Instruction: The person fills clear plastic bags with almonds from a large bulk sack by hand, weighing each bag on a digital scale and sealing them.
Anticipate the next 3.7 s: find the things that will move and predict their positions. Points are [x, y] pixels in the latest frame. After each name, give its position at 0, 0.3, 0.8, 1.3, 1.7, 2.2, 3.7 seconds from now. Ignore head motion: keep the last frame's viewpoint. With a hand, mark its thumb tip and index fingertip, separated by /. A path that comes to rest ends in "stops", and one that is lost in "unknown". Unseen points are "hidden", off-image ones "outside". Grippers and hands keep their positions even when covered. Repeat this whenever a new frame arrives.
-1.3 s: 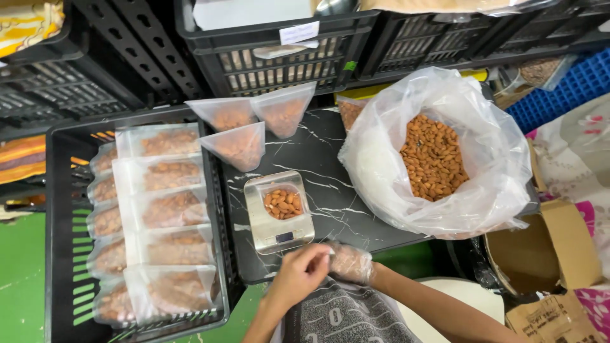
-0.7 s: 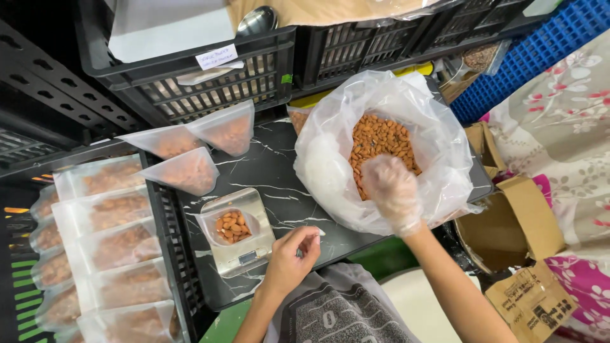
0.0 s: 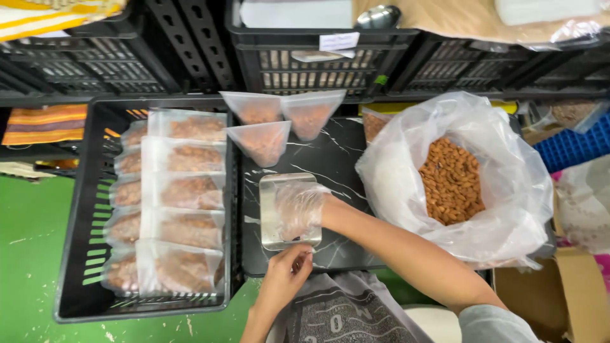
left hand: [310, 257]/[312, 252] [300, 258]/[302, 254] [282, 243]/[284, 241] [346, 243]/[348, 244] [421, 234]/[417, 236] [367, 249]/[360, 260] [416, 232]/[412, 233]
right hand: [278, 218]/[288, 209] [294, 214]/[304, 216] [274, 193]/[289, 186] [456, 130]/[462, 160] [546, 138]/[514, 154] [382, 145]/[376, 159] [425, 187]/[419, 184]

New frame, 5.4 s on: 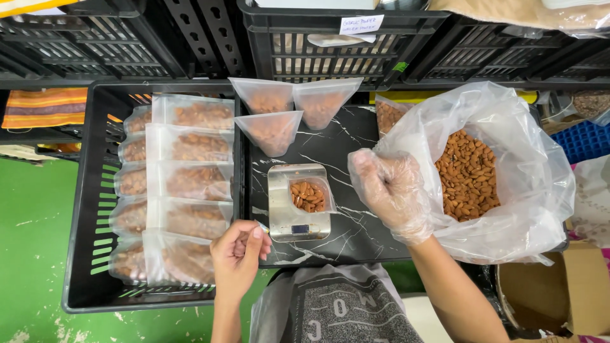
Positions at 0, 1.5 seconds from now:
left hand: [259, 231]/[264, 237] [306, 215]/[296, 191]
right hand: [372, 156]/[391, 168] [302, 210]/[303, 185]

